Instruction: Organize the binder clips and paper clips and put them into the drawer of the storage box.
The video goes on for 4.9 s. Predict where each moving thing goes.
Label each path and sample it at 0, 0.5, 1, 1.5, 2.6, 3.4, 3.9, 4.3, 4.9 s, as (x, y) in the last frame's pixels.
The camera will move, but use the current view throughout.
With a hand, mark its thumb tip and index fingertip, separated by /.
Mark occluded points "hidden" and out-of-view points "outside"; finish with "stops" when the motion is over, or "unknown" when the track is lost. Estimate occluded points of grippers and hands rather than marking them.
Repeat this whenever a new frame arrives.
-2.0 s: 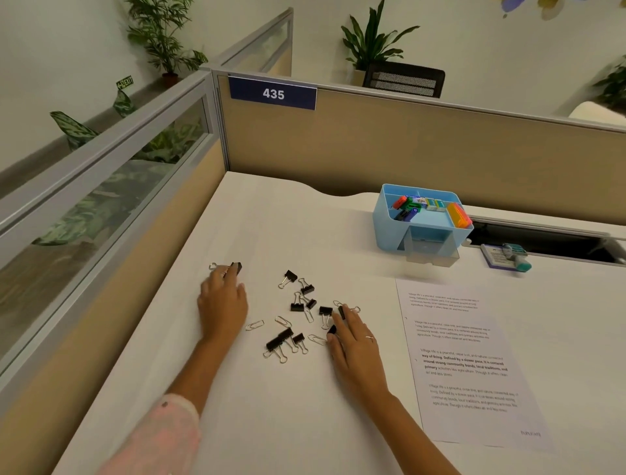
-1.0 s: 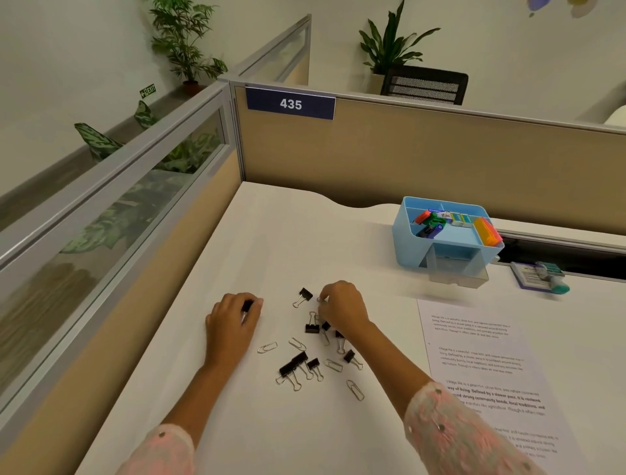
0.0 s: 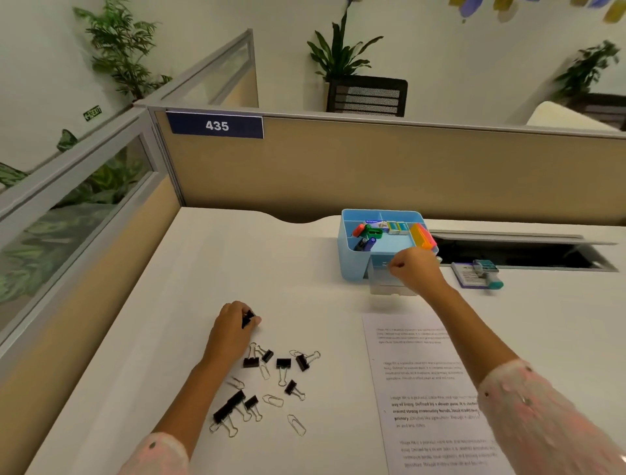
black binder clip: (246, 318) (329, 306) (343, 310) (324, 304) (390, 266) hidden hidden hidden hidden
black binder clip: (294, 313) (336, 301) (379, 283) (391, 280) hidden hidden hidden hidden hidden
black binder clip: (389, 265) (392, 280) hidden hidden hidden hidden hidden hidden hidden
black binder clip: (251, 361) (251, 361) (251, 361) (251, 361) (251, 361) (251, 361) (252, 363) (248, 359) (248, 348)
black binder clip: (302, 362) (302, 362) (302, 362) (302, 362) (302, 362) (302, 362) (304, 362) (331, 347) (384, 273)
left hand: (257, 314)/(248, 310) (343, 304)/(338, 293) (360, 310)/(348, 289) (343, 299)/(338, 301) (316, 309)/(310, 289) (264, 319)/(270, 312) (255, 369)/(268, 343) (257, 364)/(259, 353) (262, 353)/(255, 348)
right hand: (392, 263)/(392, 265) (392, 265)/(389, 264) (380, 284)/(378, 278) (392, 268)/(391, 265) (406, 263)/(405, 261) (350, 316)/(345, 300) (307, 370)/(300, 361) (323, 352)/(324, 339) (385, 275)/(383, 268)

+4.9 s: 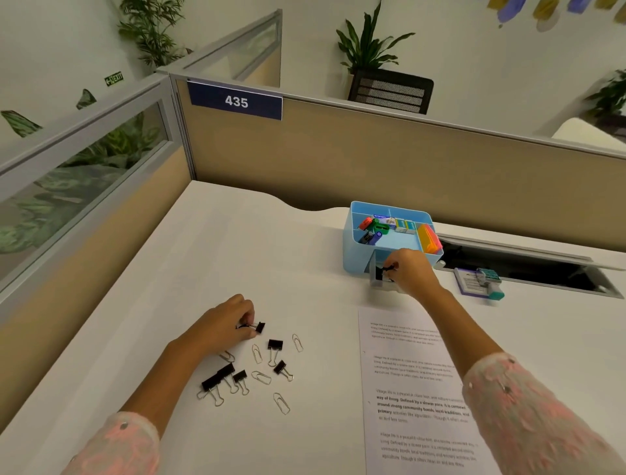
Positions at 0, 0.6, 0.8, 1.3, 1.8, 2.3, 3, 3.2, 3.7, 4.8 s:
black binder clip: (242, 325) (243, 327) (243, 326) (314, 304) (383, 267) (401, 270) hidden hidden hidden hidden
black binder clip: (281, 368) (281, 368) (281, 368) (281, 368) (281, 368) (281, 368) (281, 368) (281, 372) (281, 380) (285, 406)
black binder clip: (225, 372) (225, 372) (225, 372) (225, 372) (225, 372) (225, 372) (225, 372) (225, 372) (228, 370) (279, 392)
left hand: (256, 331)/(249, 326) (242, 336)/(251, 318) (246, 336)/(250, 321) (317, 312)/(320, 299) (327, 298)/(320, 274) (261, 299)/(259, 275) (216, 347)/(230, 335) (215, 375)/(223, 359) (216, 386)/(239, 358) (281, 401)/(285, 388)
right hand: (387, 271)/(385, 264) (268, 318)/(264, 308) (264, 323)/(258, 319) (317, 311)/(308, 305) (384, 271)/(382, 264) (403, 272)/(400, 263) (312, 337)/(301, 328) (276, 366)/(269, 356) (288, 382)/(279, 387) (288, 382)/(270, 387)

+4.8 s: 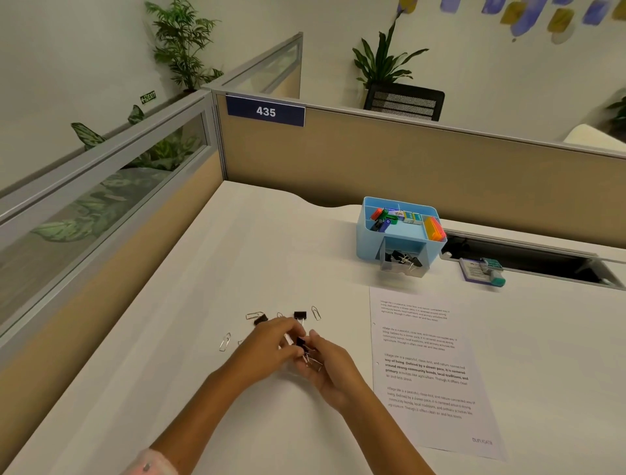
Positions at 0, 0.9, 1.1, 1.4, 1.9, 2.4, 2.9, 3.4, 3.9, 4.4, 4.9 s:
black binder clip: (300, 315) (300, 315) (300, 315) (300, 315) (300, 315) (300, 315) (299, 316) (304, 321) (326, 321) (378, 280) (396, 254)
black binder clip: (274, 331) (274, 331) (274, 331) (274, 331) (274, 331) (274, 331) (282, 326) (278, 322) (319, 322) hidden hidden
black binder clip: (301, 344) (325, 341) (328, 335) (343, 319) (413, 250) (407, 254) hidden hidden hidden hidden hidden
black binder clip: (260, 320) (276, 313) (319, 322) (344, 313) (411, 243) hidden hidden hidden hidden hidden hidden
left hand: (303, 350)/(306, 339) (276, 318)/(281, 308) (321, 329)/(323, 316) (352, 328)/(347, 297) (282, 287)/(284, 268) (280, 285)/(284, 269) (282, 317)/(281, 308) (285, 322)/(286, 318) (326, 326)/(334, 308) (329, 307)/(325, 289) (324, 308)/(322, 295)
right hand: (308, 335)/(294, 340) (329, 345)/(328, 337) (333, 330)/(325, 328) (350, 313)/(343, 309) (409, 243)/(411, 234) (408, 241)/(406, 241) (308, 307)/(305, 301) (304, 317)/(298, 316) (330, 317)/(320, 311) (382, 280)/(381, 271) (400, 250)/(395, 245)

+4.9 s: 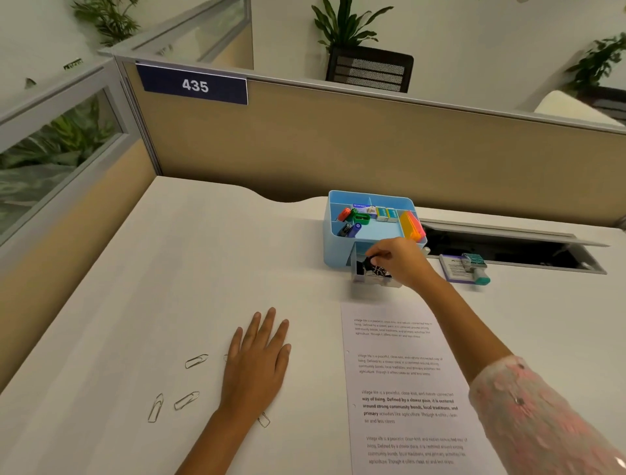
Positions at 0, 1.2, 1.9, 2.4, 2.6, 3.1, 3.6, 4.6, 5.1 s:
upper clear plastic drawer: (372, 268) (373, 249) stops
lower clear plastic drawer: hidden (358, 260) (371, 260) (373, 271) (375, 280) (372, 289) stops
silver paper clip: (240, 388) (240, 388) (240, 388) (240, 388) (240, 388) (240, 388) (240, 388) (247, 399) (260, 408)
silver paper clip: (186, 401) (186, 401) (186, 401) (186, 401) (186, 401) (186, 401) (186, 401) (208, 403) (251, 401)
left hand: (285, 344)/(284, 322) (286, 341)/(284, 322) (284, 341)/(284, 331) (284, 340)/(283, 329) (285, 340)/(282, 327) (245, 340)/(247, 315) (172, 416)/(172, 375) (190, 399)/(204, 389) (249, 397)/(250, 389)
right hand: (375, 258)/(368, 252) (378, 241)/(383, 242) (367, 256)/(362, 262) (372, 278)/(367, 285) (372, 290)/(370, 297) (340, 314)/(333, 315) (245, 429)/(232, 386) (264, 401)/(262, 398) (259, 419)/(260, 399)

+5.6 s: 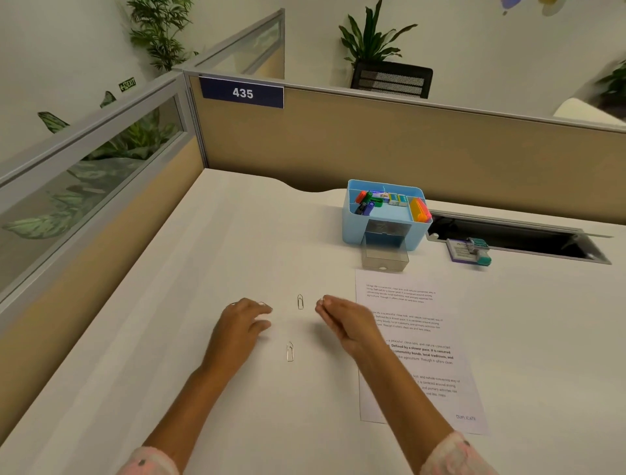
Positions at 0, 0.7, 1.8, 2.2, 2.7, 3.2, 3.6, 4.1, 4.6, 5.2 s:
silver paper clip: hidden hidden (235, 299) (261, 303) (318, 306) hidden hidden hidden hidden hidden
silver paper clip: (265, 307) (265, 307) (265, 307) (265, 307) (265, 307) (265, 307) (265, 307) (265, 307) (265, 314) (266, 319)
silver paper clip: (290, 352) (290, 352) (290, 352) (290, 352) (290, 352) (290, 352) (290, 352) (290, 352) (296, 352) (320, 363)
silver paper clip: (300, 302) (300, 302) (299, 301) (304, 303) (321, 311) hidden hidden hidden hidden hidden
left hand: (265, 322)/(270, 311) (254, 328)/(251, 326) (237, 301)/(231, 302) (258, 306)/(255, 308) (311, 298)/(319, 292) (319, 298)/(308, 277) (317, 299)/(308, 282) (266, 294)/(267, 285) (265, 312)/(264, 312) (263, 318)/(262, 321)
right hand: (323, 306)/(322, 302) (379, 249)/(374, 246) (302, 300)/(306, 306) (308, 309)/(305, 302) (313, 300)/(314, 293) (376, 244)/(374, 242) (380, 247)/(374, 241) (342, 283)/(340, 277) (302, 343)/(298, 337) (331, 360)/(320, 357)

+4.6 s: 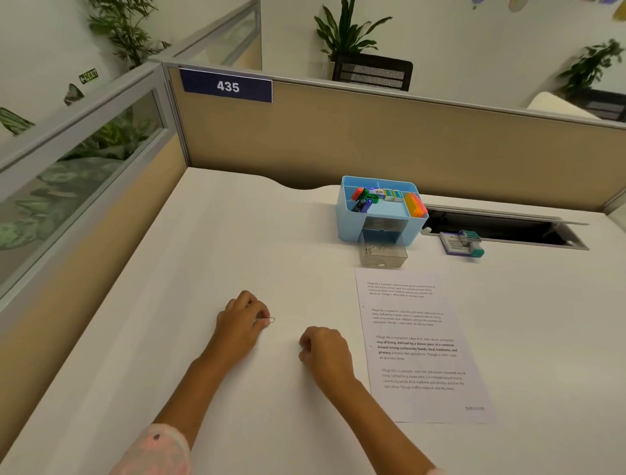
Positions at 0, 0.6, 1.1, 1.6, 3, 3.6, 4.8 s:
lower clear plastic drawer: (382, 252) (382, 252) (382, 252) (382, 252) (382, 243) (381, 237) (381, 237)
silver paper clip: (268, 319) (270, 325) (315, 334) (368, 297) hidden hidden hidden
silver paper clip: (303, 356) (329, 368) (339, 362) hidden hidden hidden hidden
left hand: (269, 318)/(267, 317) (267, 324)/(267, 327) (309, 336)/(312, 334) (369, 296)/(370, 285) (368, 299)/(359, 284) (364, 304)/(358, 281) (387, 384)/(371, 345)
right hand: (308, 347)/(304, 341) (340, 362)/(329, 360) (339, 359)/(338, 357) (378, 302)/(375, 295) (384, 248)/(384, 245) (416, 271)/(409, 267) (479, 369)/(471, 344)

